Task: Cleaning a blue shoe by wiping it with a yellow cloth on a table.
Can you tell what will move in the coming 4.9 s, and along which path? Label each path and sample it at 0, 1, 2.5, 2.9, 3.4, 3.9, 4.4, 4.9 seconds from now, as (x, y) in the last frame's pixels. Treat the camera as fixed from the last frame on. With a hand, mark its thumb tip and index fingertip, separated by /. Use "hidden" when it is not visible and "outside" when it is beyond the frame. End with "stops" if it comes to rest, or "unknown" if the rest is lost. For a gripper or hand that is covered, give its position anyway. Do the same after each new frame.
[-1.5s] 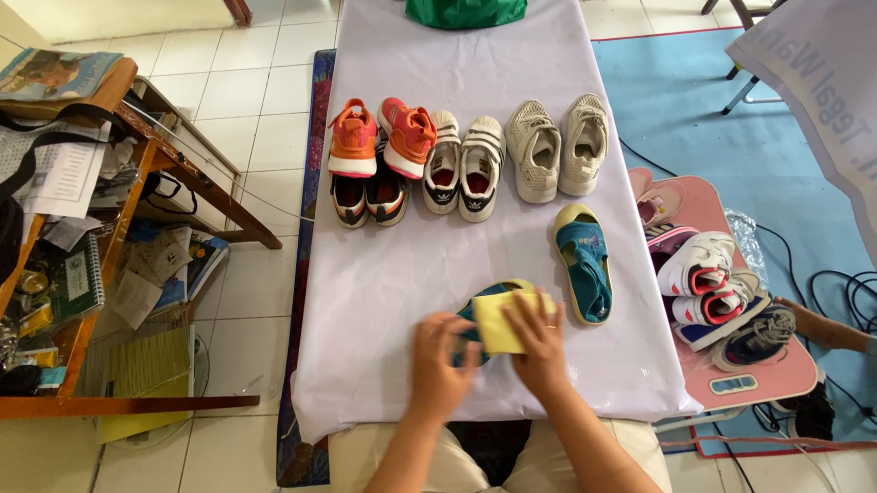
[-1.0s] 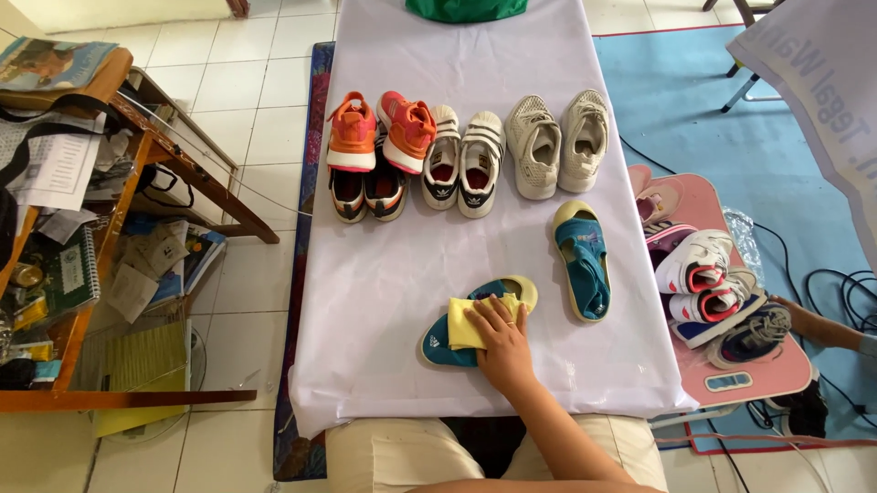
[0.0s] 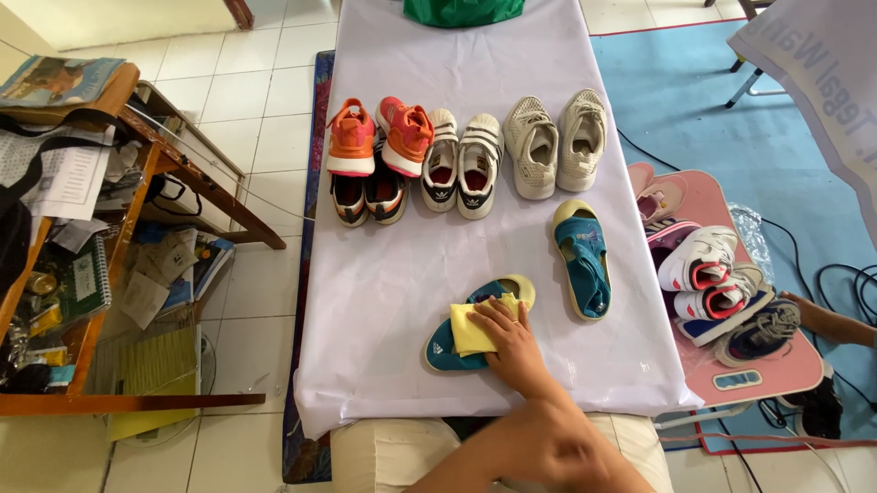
blue shoe with pale yellow sole: (478, 323) (496, 333) stops
yellow cloth: (480, 326) (536, 298) (448, 357) (521, 321) (484, 344) (460, 349) (530, 318) (469, 348)
left hand: (592, 459)/(584, 462) (458, 347)/(459, 328) (445, 337)/(448, 332) (444, 346)/(449, 329) (449, 346)/(452, 331) (442, 337)/(445, 337) (449, 347)/(450, 330) (446, 338)/(450, 333)
right hand: (491, 348)/(469, 315) (542, 331)/(530, 286) (466, 379)/(429, 350) (531, 351)/(503, 310) (503, 369)/(463, 336) (480, 373)/(441, 340) (536, 345)/(512, 305) (487, 374)/(449, 340)

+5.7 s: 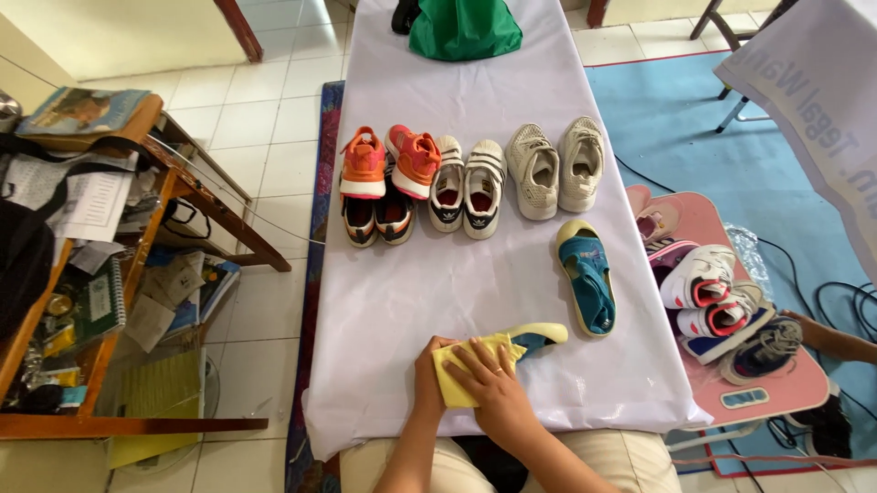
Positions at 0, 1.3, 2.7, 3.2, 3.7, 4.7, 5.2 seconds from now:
yellow cloth: (469, 370) (551, 332) (496, 353) (515, 343) (526, 337) (520, 336) (509, 328)
left hand: (449, 351)/(458, 353) (462, 362)/(461, 349) (459, 364)/(459, 353) (458, 363)/(458, 348) (458, 367)/(459, 348) (460, 363)/(460, 345) (463, 359)/(456, 345)
right hand: (490, 393)/(447, 361) (556, 361)/(537, 318) (519, 377)/(475, 345) (529, 373)/(492, 334) (536, 366)/(505, 325) (535, 370)/(498, 327) (523, 356)/(484, 318)

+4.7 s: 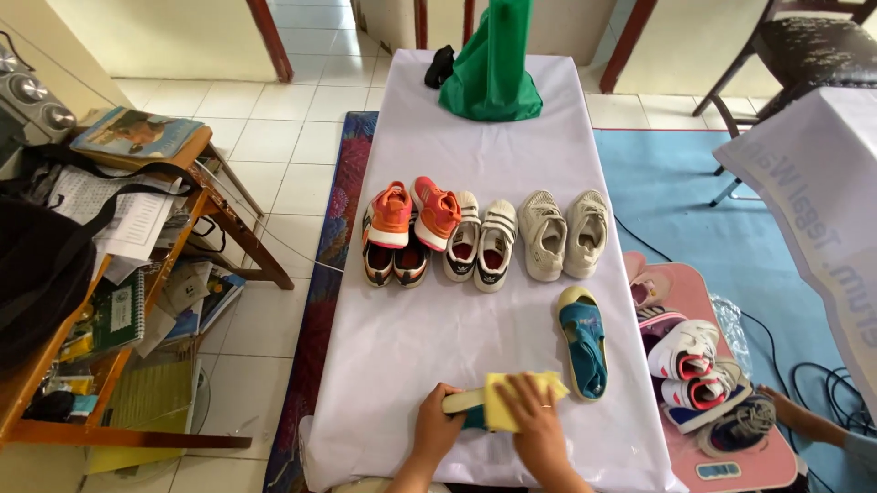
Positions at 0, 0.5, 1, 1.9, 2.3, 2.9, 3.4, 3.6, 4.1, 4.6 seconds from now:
yellow cloth: (517, 397) (508, 389) (522, 400) (515, 407) (509, 391) (537, 390) (471, 409) (484, 405) (548, 389) (480, 403)
right hand: (527, 432)/(497, 387) (517, 417)/(486, 377) (533, 426)/(503, 386) (530, 437)/(495, 396) (522, 415)/(488, 377) (541, 417)/(519, 375) (488, 433)/(452, 393) (501, 430)/(463, 391) (553, 416)/(534, 373) (497, 424)/(458, 390)

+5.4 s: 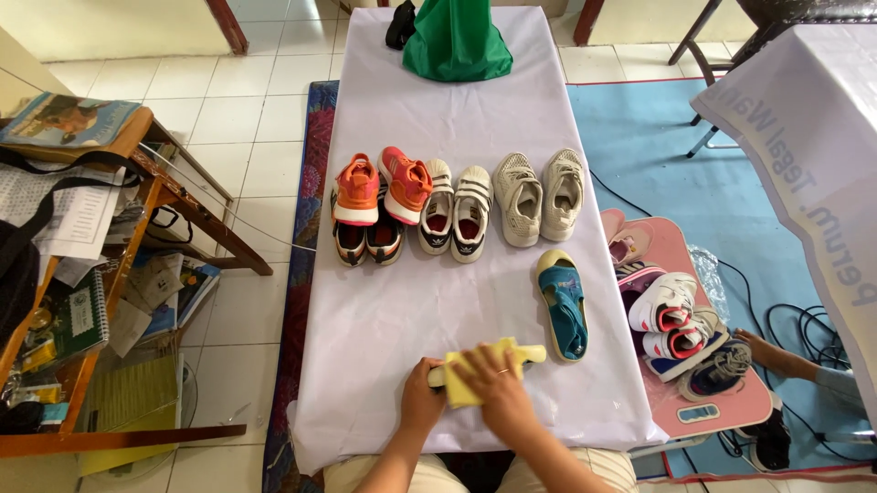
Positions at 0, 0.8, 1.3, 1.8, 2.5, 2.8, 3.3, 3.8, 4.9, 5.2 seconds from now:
yellow cloth: (478, 373) (514, 374) (484, 378) (491, 371) (524, 356) (497, 363) (488, 372) (517, 360) (524, 356) (463, 388)
right hand: (498, 397)/(453, 363) (528, 395)/(489, 367) (505, 402)/(462, 371) (507, 393)/(464, 363) (534, 380)/(504, 344) (517, 384)/(470, 353) (508, 396)/(461, 364) (529, 384)/(496, 348) (529, 381)/(511, 343) (480, 409)/(446, 381)

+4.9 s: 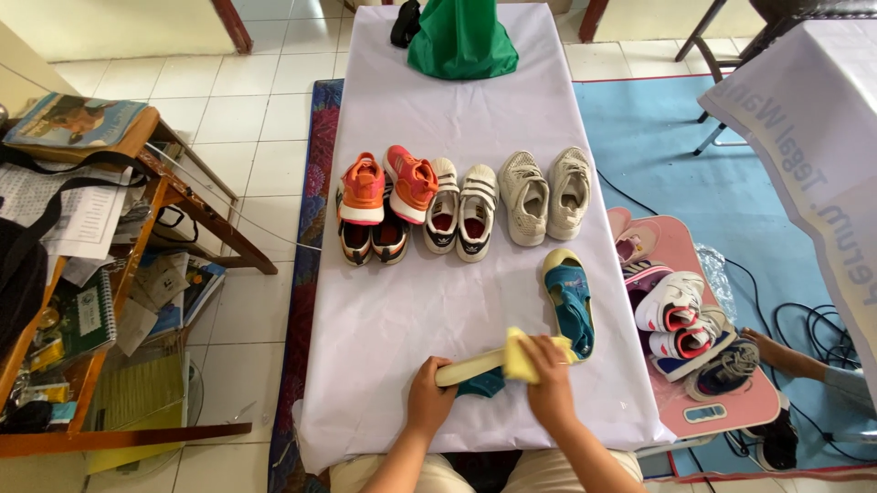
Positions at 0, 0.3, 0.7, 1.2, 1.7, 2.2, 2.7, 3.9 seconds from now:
yellow cloth: (530, 355) (470, 387) (513, 347) (509, 355) (508, 349) (515, 352) (490, 374) (499, 379)
right hand: (536, 380)/(518, 342) (487, 409)/(453, 380) (517, 379)/(495, 337) (514, 380)/(496, 342) (510, 373)/(489, 342) (521, 380)/(498, 344) (506, 395)/(472, 363) (521, 397)/(479, 372)

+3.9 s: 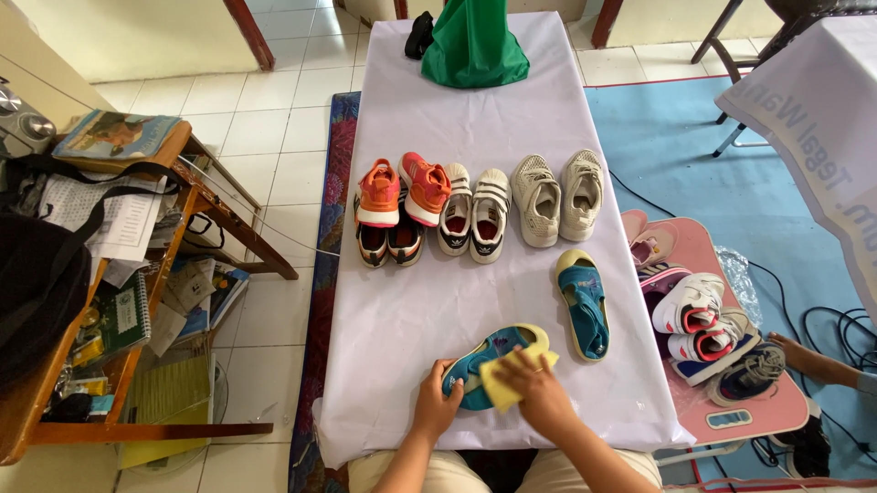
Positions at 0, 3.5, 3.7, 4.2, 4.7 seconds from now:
yellow cloth: (511, 378) (491, 381) (492, 380) (493, 380) (504, 370)
left hand: (460, 380)/(459, 365) outside outside/(624, 491) outside/(616, 488) (491, 378)/(490, 361)
right hand: (533, 395)/(491, 370) (486, 391)/(476, 373) stops

